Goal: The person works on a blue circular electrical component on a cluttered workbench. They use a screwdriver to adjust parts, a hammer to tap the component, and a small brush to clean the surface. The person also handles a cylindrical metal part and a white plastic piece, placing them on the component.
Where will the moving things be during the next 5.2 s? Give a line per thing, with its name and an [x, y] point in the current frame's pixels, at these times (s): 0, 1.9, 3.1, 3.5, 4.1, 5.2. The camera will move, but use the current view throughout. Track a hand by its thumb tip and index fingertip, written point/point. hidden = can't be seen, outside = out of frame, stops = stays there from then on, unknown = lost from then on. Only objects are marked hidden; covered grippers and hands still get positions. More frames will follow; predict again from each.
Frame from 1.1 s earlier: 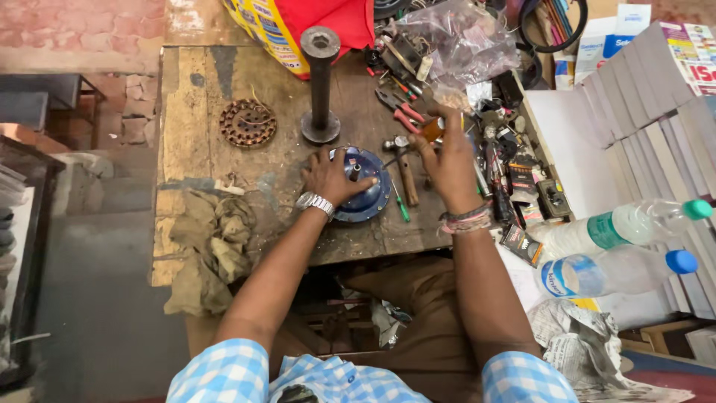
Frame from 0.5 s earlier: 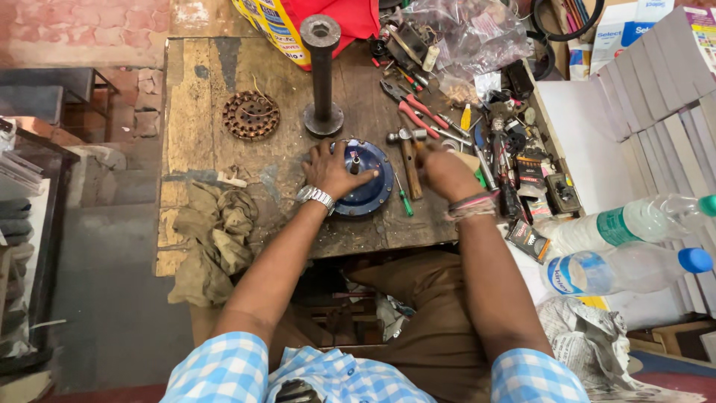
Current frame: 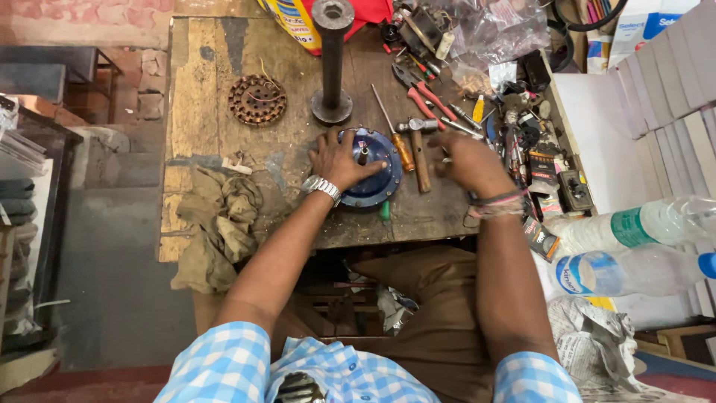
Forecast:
orange-handled screwdriver: [395, 134] [395, 134] [471, 123] [443, 136] [428, 127] [417, 107]
right hand: [433, 166]/[432, 143] [603, 129]/[667, 65] [494, 104]/[499, 96] [497, 107]/[473, 119] [459, 98]/[436, 95] [447, 61]/[423, 77]

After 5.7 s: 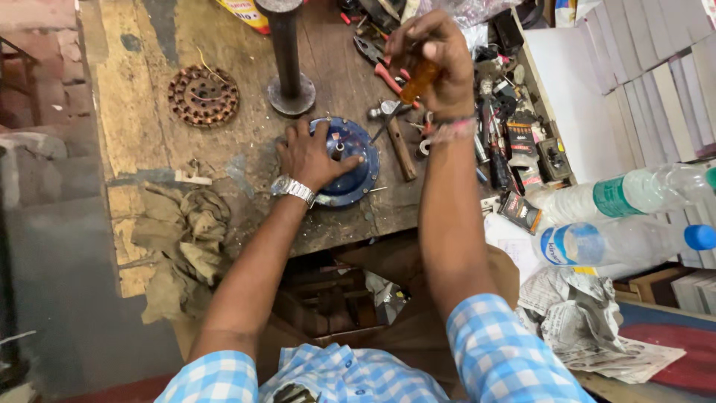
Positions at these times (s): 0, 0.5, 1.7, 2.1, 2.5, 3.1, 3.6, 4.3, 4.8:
orange-handled screwdriver: [407, 96] [403, 110] [397, 113] [409, 114] [449, 143] [424, 144] [424, 145] [421, 139] [413, 132]
left hand: [357, 163]/[325, 125] [359, 163]/[326, 125] [357, 162]/[325, 124] [358, 162]/[323, 125] [348, 153]/[304, 121] [352, 147]/[332, 121] stops
right hand: [435, 42]/[413, 43] [449, 45]/[431, 55] [421, 58]/[416, 88] [462, 45]/[438, 67] [492, 97]/[477, 121] [459, 100]/[449, 124] [461, 99]/[450, 124] [462, 99]/[446, 113] [443, 91]/[424, 98]

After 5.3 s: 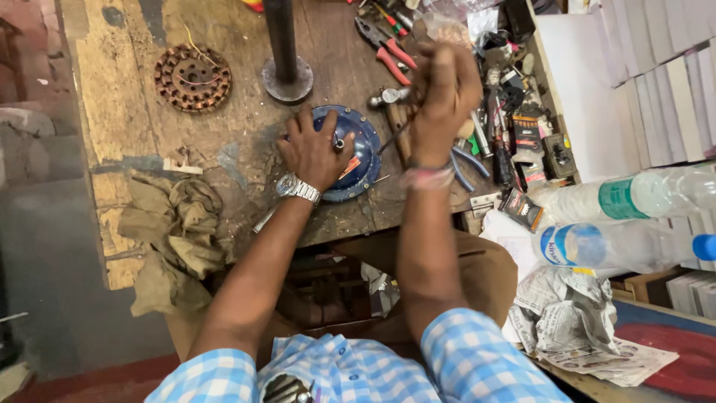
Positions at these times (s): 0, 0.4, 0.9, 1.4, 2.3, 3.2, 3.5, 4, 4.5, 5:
right hand: [439, 62]/[421, 65] [472, 63]/[443, 88] [449, 71]/[430, 89] [456, 79]/[435, 89] [425, 74]/[420, 92] [442, 98]/[416, 111] [451, 88]/[429, 99] [435, 93]/[412, 96] [450, 85]/[433, 97] [436, 72]/[417, 85]

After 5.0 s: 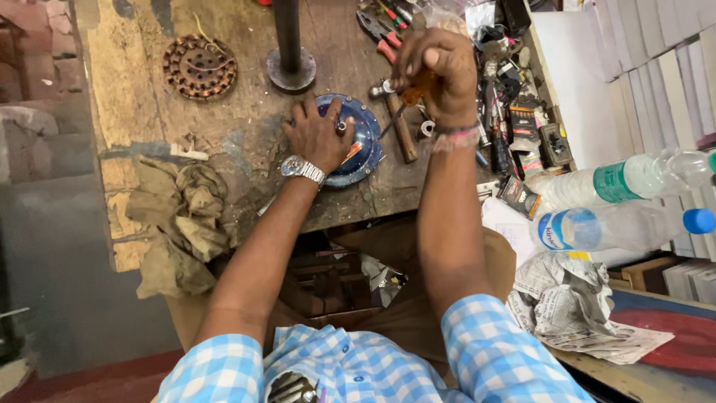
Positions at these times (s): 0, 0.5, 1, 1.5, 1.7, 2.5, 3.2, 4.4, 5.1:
orange-handled screwdriver: [407, 102] [417, 115] [444, 117] [428, 131] [426, 130] [425, 122] [416, 112] [416, 112] [455, 123]
left hand: [351, 123]/[336, 101] [350, 130]/[332, 108] [352, 138]/[310, 106] [352, 137]/[334, 100] [351, 135]/[330, 102] [354, 136]/[333, 103] [355, 139]/[333, 109] [353, 139]/[332, 113] [347, 148]/[304, 123]
right hand: [439, 53]/[420, 68] [453, 68]/[441, 81] [488, 67]/[473, 82] [468, 91]/[453, 100] [464, 93]/[450, 100] [458, 92]/[425, 109] [450, 75]/[443, 92] [453, 65]/[437, 81] [494, 82]/[478, 99]

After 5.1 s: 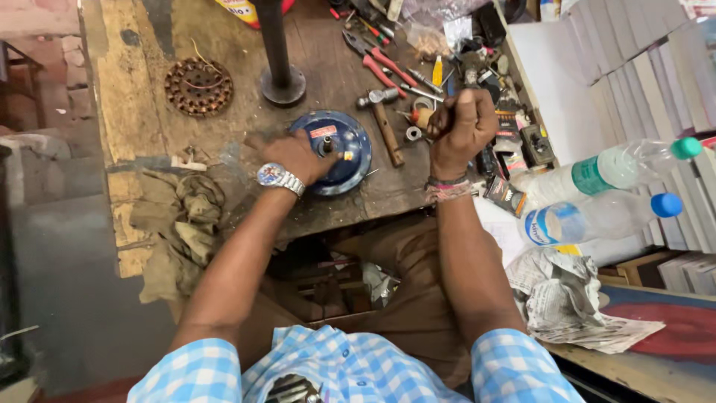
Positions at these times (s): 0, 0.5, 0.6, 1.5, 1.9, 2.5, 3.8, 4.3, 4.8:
orange-handled screwdriver: [434, 125] [412, 137] [411, 139] [405, 143] [401, 135] [395, 130] [409, 120] [432, 124] [424, 121]
left hand: [339, 156]/[298, 135] [342, 151]/[328, 116] [341, 150]/[319, 119] [346, 142]/[314, 119] [346, 142]/[317, 110] [348, 145]/[328, 118] [350, 143]/[323, 108] [352, 228]/[339, 200] [232, 224]/[199, 199]
right hand: [467, 86]/[455, 103] [441, 102]/[426, 114] [440, 102]/[426, 114] [434, 108]/[419, 119] [427, 95]/[405, 107] [423, 103]/[421, 120] [418, 89]/[433, 92] [461, 104]/[468, 107] [446, 120]/[456, 116]

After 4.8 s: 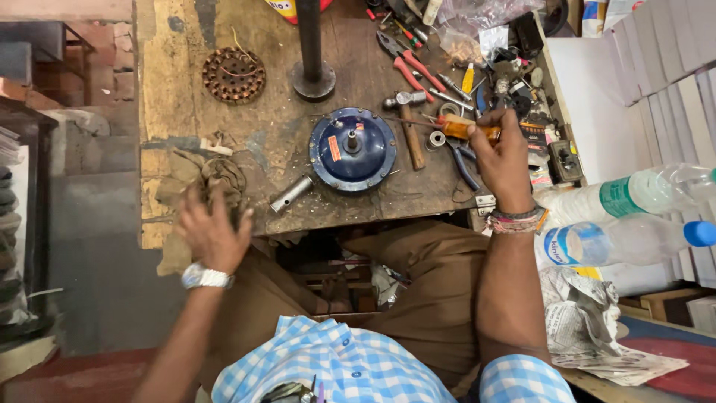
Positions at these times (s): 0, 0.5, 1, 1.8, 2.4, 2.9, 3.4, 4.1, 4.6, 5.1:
orange-handled screwdriver: [450, 128] [400, 144] stops
khaki cloth rag: [201, 196] [203, 194] [275, 161] [380, 168] [109, 156] [174, 190] [179, 206] stops
wooden-handled ball-peen hammer: [411, 130] [411, 130] [411, 130] [411, 130] [411, 130] [411, 130] [411, 130] [411, 123] [412, 121] [448, 76]
left hand: [251, 211]/[222, 184] [210, 199]/[202, 205] [280, 185]/[265, 175] [368, 210]/[339, 162] [154, 171]/[83, 160] [243, 211]/[198, 183] [370, 179]/[330, 123] [370, 183]/[331, 125] [375, 176]/[328, 129] [377, 166]/[341, 115]
right hand: [473, 128]/[484, 125] [414, 183]/[413, 170] [353, 192]/[367, 141] [416, 144]/[389, 135] [351, 244]/[338, 209] [380, 160]/[389, 122] [349, 144]/[344, 126] [405, 134]/[415, 119] [413, 125]/[421, 104] [435, 114]/[456, 88]

